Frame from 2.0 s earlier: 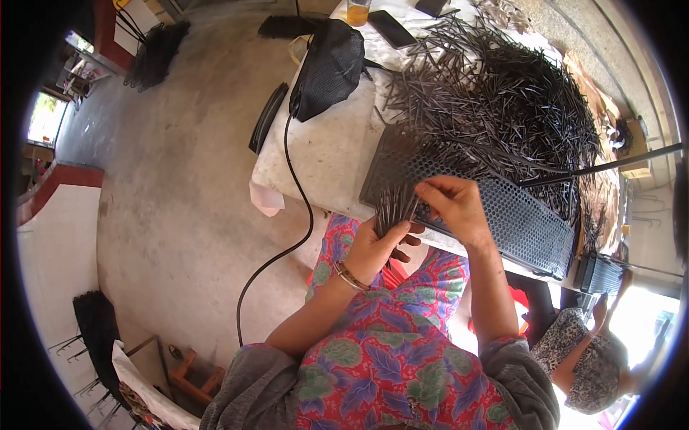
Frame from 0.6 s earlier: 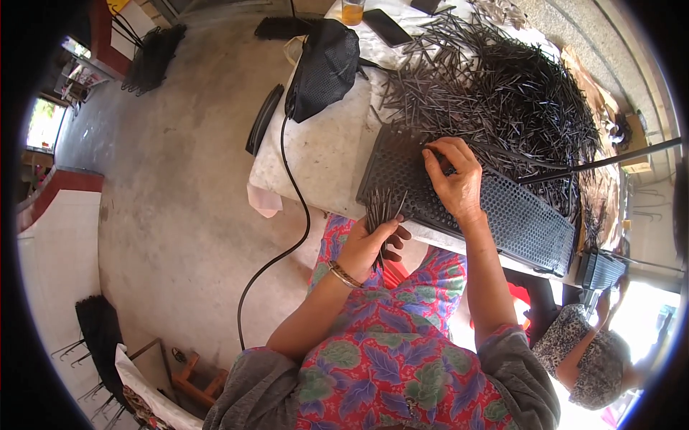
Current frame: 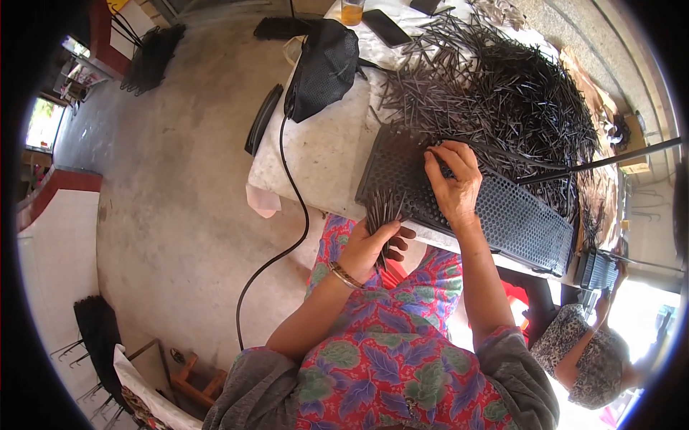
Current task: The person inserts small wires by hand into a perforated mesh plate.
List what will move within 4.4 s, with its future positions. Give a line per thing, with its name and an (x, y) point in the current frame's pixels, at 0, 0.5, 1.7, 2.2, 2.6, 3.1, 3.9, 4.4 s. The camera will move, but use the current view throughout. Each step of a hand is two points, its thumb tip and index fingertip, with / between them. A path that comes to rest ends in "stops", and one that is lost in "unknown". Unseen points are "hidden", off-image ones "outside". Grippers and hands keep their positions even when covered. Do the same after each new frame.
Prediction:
right hand: (430, 157)/(434, 151) (431, 153)/(434, 146) (425, 155)/(422, 146) (425, 145)/(422, 135) (422, 150)/(418, 138) (456, 160)/(454, 153) (444, 152)/(443, 138) (439, 158)/(435, 143)

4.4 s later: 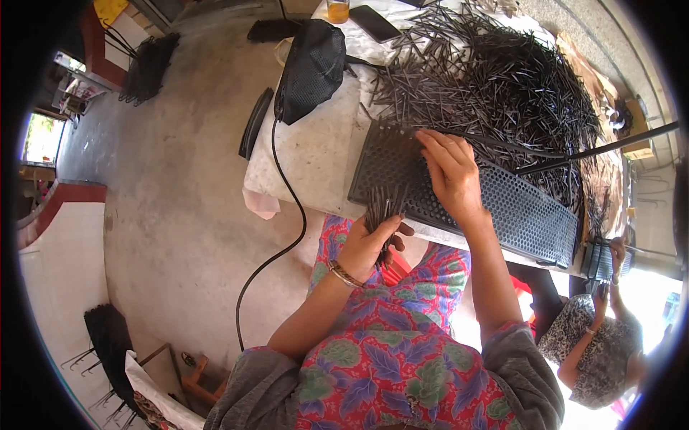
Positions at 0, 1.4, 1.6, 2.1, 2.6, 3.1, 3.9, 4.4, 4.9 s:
bundle of short black wires: (382, 215) (412, 222) (409, 223) (412, 223) (416, 224) (410, 223) (413, 224) stops
left hand: (395, 216)/(402, 219) (424, 226)/(433, 230) (424, 229)/(430, 230) (422, 227)/(431, 226) (427, 231)/(434, 233) (421, 228)/(428, 229) (426, 227)/(433, 228) (423, 227)/(428, 230) (429, 225)/(435, 225)
right hand: (430, 153)/(425, 137) (436, 152)/(435, 141) (448, 157)/(450, 146) (440, 202)/(435, 203) (463, 145)/(462, 135) (442, 160)/(447, 150) (465, 142)/(468, 135) (448, 149)/(452, 144) (444, 197)/(441, 199)

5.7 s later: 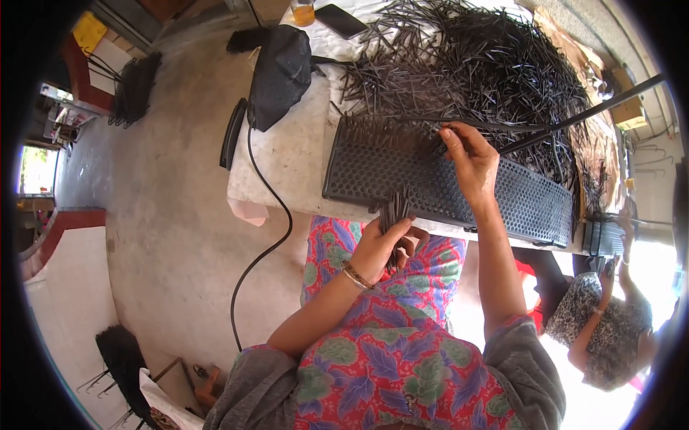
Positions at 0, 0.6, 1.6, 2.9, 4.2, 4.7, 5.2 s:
bundle of short black wires: (394, 216) (393, 217) (397, 217) (399, 221) (392, 221) (375, 217) (361, 215)
left hand: (405, 221)/(414, 221) (406, 223)/(411, 228) (409, 219)/(417, 220) (411, 226)/(418, 227) (402, 224)/(411, 220) (389, 222)/(397, 221) (373, 215)/(385, 218)
right hand: (445, 133)/(446, 125) (430, 151)/(433, 143) (421, 192)/(419, 198) (470, 134)/(467, 130) (446, 146)/(447, 136) stops

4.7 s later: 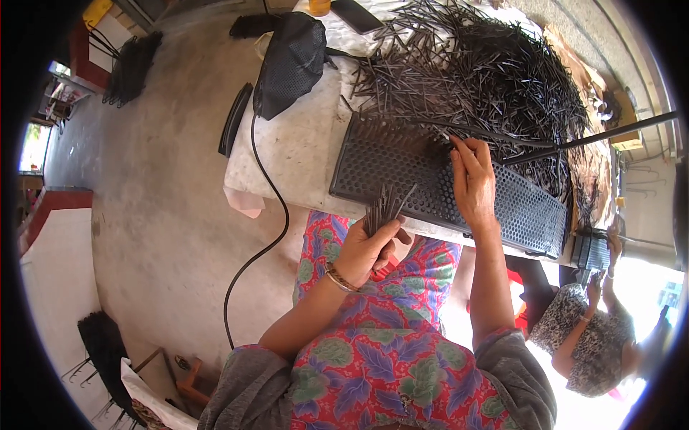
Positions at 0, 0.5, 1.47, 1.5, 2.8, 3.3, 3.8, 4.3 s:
bundle of short black wires: (381, 216) (368, 214) (375, 214) (376, 214) (350, 209) stops
left hand: (395, 222)/(403, 222) (382, 214)/(392, 218) (389, 223)/(397, 224) (389, 222)/(397, 224) (365, 212)/(376, 217) (362, 208)/(371, 212) (362, 210)/(369, 214) (362, 208)/(371, 206)
right hand: (457, 153)/(456, 140) (459, 156)/(459, 141) (455, 153)/(454, 143) (456, 153)/(454, 143) (381, 117)/(383, 98) (368, 117)/(366, 100) (369, 121)/(368, 105) (367, 143)/(367, 134)

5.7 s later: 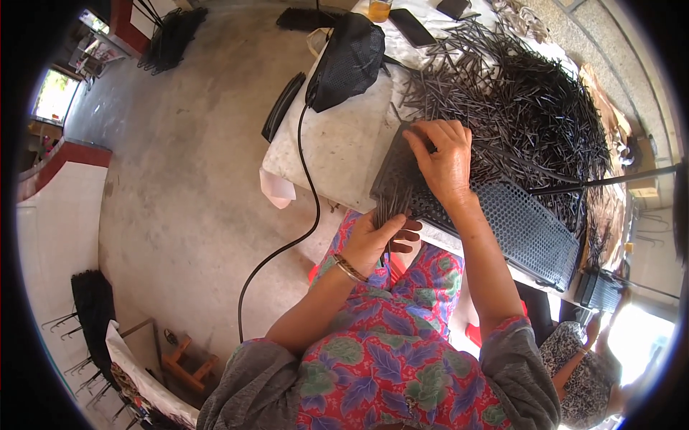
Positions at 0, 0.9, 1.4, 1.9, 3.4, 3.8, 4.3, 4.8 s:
right hand: (412, 134)/(418, 127) (452, 143)/(450, 141) (444, 139)/(448, 131) (432, 152)/(435, 144) (427, 157)/(434, 151) (442, 138)/(445, 135) (434, 142)/(433, 134) (428, 144)/(424, 136)

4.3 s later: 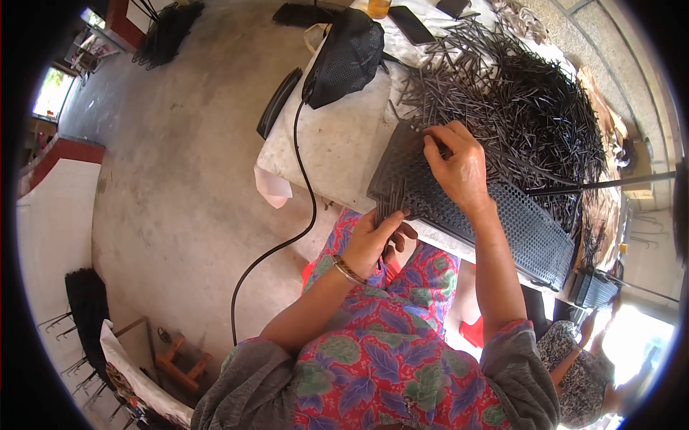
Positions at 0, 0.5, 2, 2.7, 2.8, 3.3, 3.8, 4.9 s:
right hand: (433, 141)/(432, 133) (427, 143)/(423, 134) (448, 133)/(452, 131) (429, 142)/(433, 140) (428, 143)/(432, 141) (421, 189)/(423, 184) (452, 141)/(453, 135) (429, 171)/(432, 166)

